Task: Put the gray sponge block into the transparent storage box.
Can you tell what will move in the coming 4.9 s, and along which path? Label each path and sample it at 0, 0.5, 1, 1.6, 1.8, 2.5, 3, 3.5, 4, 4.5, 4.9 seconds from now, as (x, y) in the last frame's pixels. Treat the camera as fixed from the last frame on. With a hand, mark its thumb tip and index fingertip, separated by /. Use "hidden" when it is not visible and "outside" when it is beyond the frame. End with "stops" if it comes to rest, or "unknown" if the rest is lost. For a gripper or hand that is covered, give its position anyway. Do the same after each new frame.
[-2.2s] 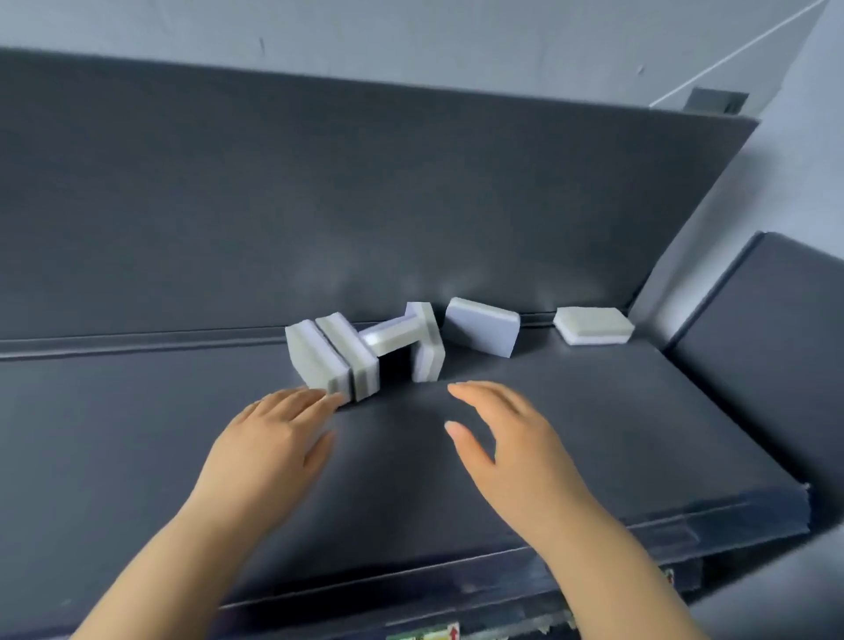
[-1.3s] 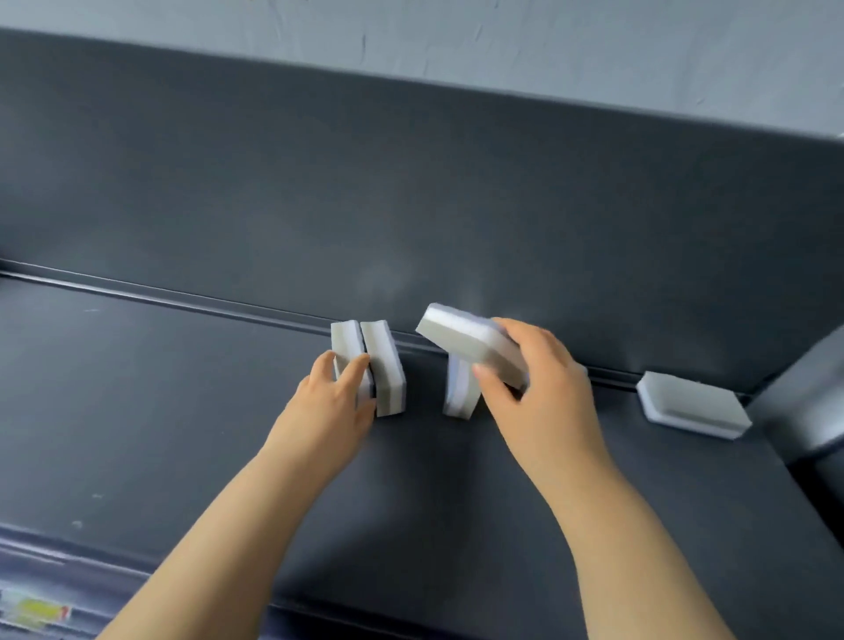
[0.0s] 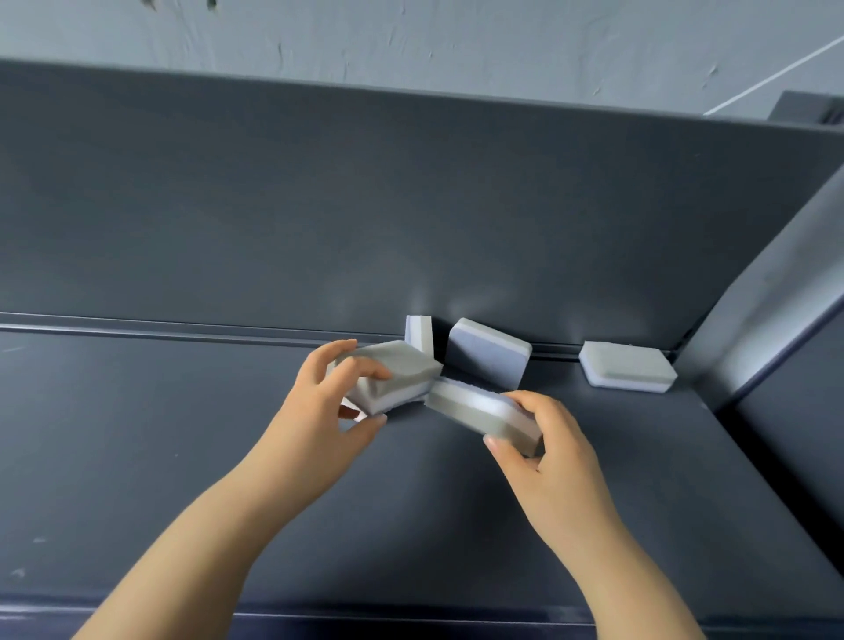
gray sponge block: (393, 373) (407, 438) (432, 453) (4, 587) outside outside outside outside outside outside outside
gray sponge block: (483, 413) (488, 420) (490, 421) (152, 519) outside outside outside outside outside outside outside
left hand: (378, 416)/(397, 377) (400, 396)/(430, 374) (421, 493)/(410, 440) (32, 603)/(7, 534) outside outside outside outside outside outside outside
right hand: (488, 437)/(496, 405) (484, 437)/(498, 408) (492, 451)/(501, 397) (162, 560)/(175, 477) outside outside outside outside outside outside outside

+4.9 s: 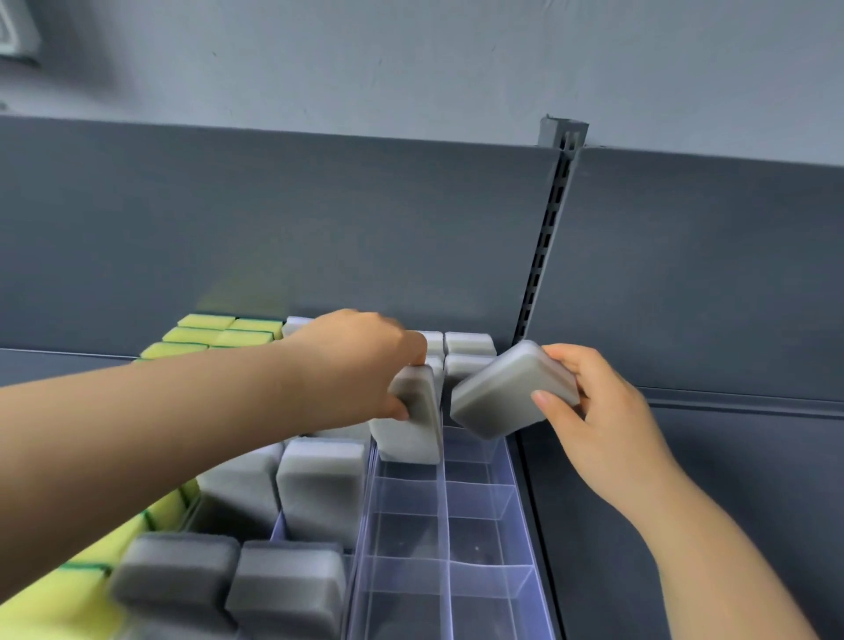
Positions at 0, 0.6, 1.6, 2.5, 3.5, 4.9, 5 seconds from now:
gray sponge block: (409, 416) (417, 443) (415, 441) (426, 446) stops
gray sponge block: (513, 389) (519, 404) (478, 437) stops
left hand: (415, 403)/(422, 355) (427, 433)/(422, 394) (424, 408)/(441, 376) (483, 424)/(495, 388) outside outside outside
right hand: (535, 392)/(535, 354) (542, 403)/(534, 362) (478, 427)/(460, 381) (487, 441)/(471, 371) outside outside outside

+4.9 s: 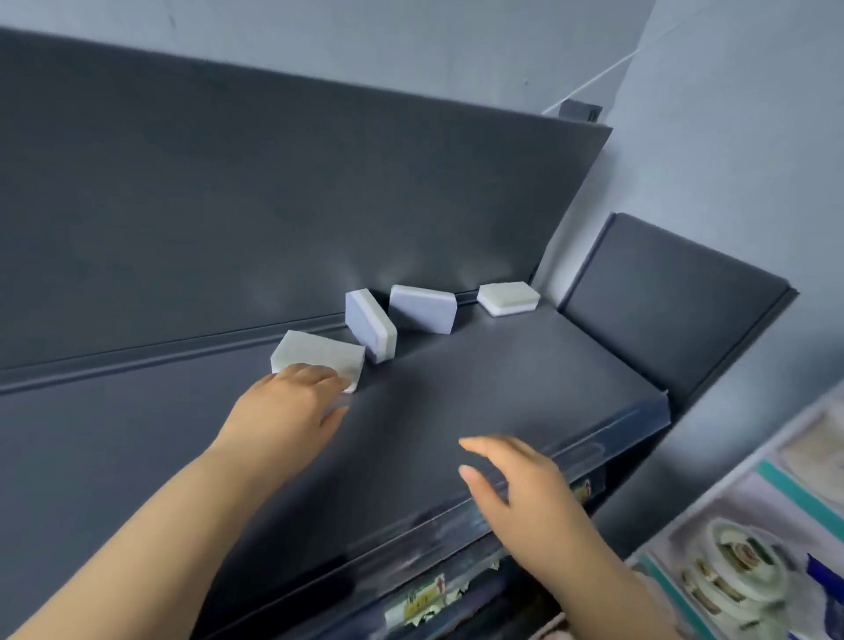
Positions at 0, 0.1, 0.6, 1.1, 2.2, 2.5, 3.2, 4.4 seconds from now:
gray sponge block: (318, 359) (318, 359) (335, 372) (365, 348) (449, 334) (440, 335) hidden hidden
gray sponge block: (371, 325) (371, 325) (371, 325) (427, 303) (478, 335) (462, 341) hidden hidden
left hand: (333, 417)/(339, 397) (339, 375)/(346, 354) (373, 365)/(332, 337) (402, 347)/(355, 305) (461, 321)/(440, 273) (454, 323)/(432, 270) unknown
right hand: (460, 462)/(451, 430) (449, 412)/(439, 385) (382, 342)/(364, 313) (458, 322)/(446, 280) (488, 327)/(477, 302) (475, 329)/(461, 297) unknown

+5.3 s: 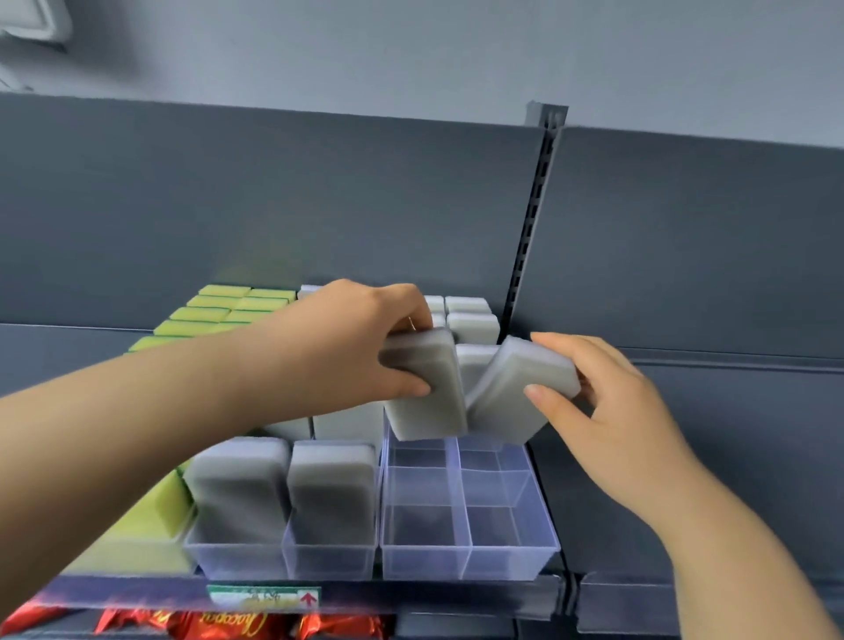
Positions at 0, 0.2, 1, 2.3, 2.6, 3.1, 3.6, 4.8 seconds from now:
gray sponge block: (425, 384) (433, 400) (434, 428) (434, 424) (429, 412) stops
gray sponge block: (520, 389) (516, 401) (509, 411) (499, 425) stops
left hand: (431, 383)/(435, 325) (443, 397)/(445, 345) (449, 429)/(443, 382) (450, 426)/(458, 369) (423, 365)/(436, 341) (273, 434)/(290, 405) (257, 471)/(282, 438) outside
right hand: (531, 382)/(524, 329) (520, 391)/(510, 339) (512, 399)/(500, 351) (492, 422)/(484, 357) (468, 390)/(460, 346) (310, 470)/(295, 414) (318, 465)/(302, 418) outside

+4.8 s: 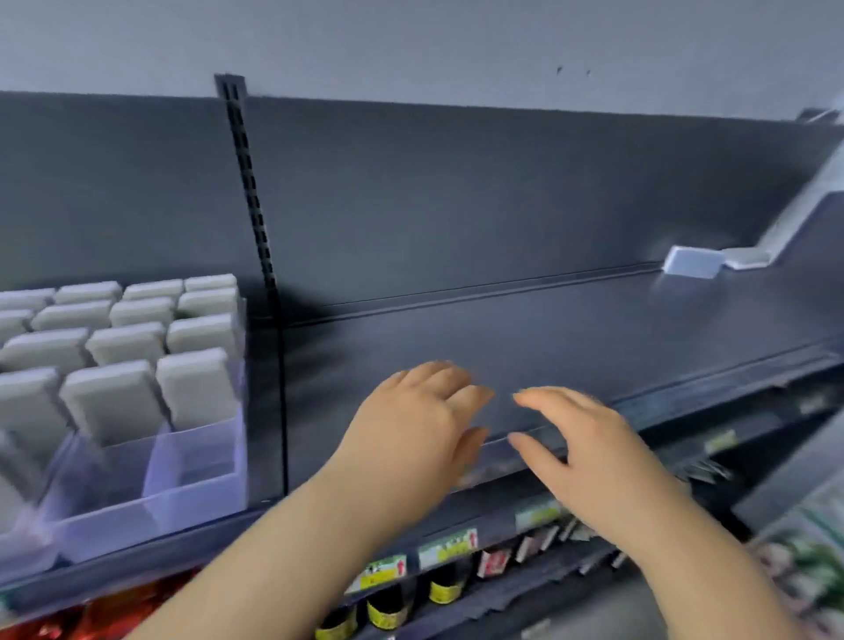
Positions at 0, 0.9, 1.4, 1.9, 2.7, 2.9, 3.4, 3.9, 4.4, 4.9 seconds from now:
gray sponge block: (694, 261) (694, 261) (694, 261) (691, 269) (712, 282) (717, 284) (706, 296) (746, 272) (748, 289) (690, 442)
gray sponge block: (745, 257) (745, 257) (745, 257) (747, 258) (763, 286) (775, 291) (766, 266) (781, 265) (798, 264) (752, 375)
left hand: (477, 433)/(474, 407) (807, 335)/(792, 331) (750, 262)/(758, 246) (722, 262)/(720, 249) (749, 293)/(734, 276) (749, 266)/(732, 269) (742, 277)/(716, 252) (774, 255)/(771, 234) (803, 286)/(786, 257) (782, 456)/(741, 417)
right hand: (506, 431)/(501, 384) outside/(836, 368) (834, 272)/(820, 267) (760, 254)/(747, 247) (764, 281)/(747, 259) (773, 283)/(759, 267) (784, 255)/(777, 238) (797, 259)/(796, 240) (813, 271)/(838, 239) (780, 391)/(803, 348)

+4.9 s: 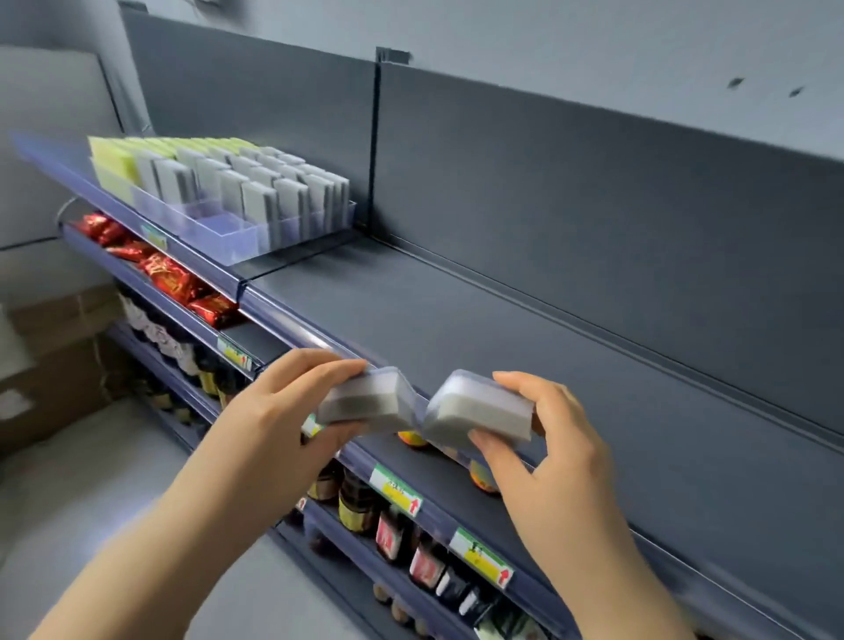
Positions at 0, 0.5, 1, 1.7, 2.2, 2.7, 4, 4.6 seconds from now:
gray sponge block: (367, 400) (302, 272) (255, 189) (202, 187) (219, 223) (208, 215) (212, 221) (205, 214)
gray sponge block: (477, 410) (374, 264) (314, 180) (206, 156) (197, 156) (197, 178) (217, 211) (210, 205)
left hand: (358, 430)/(362, 372) (288, 272)/(284, 232) (233, 176)/(232, 148) (172, 160)/(193, 147) (187, 213)/(199, 187) (179, 190)/(193, 183) (185, 201)/(197, 189) (177, 182)/(201, 185)
right hand: (470, 434)/(487, 381) (377, 275)/(389, 237) (319, 187)/(324, 152) (200, 159)/(223, 135) (192, 159)/(208, 132) (203, 185)/(196, 148) (223, 209)/(227, 183) (210, 199)/(228, 172)

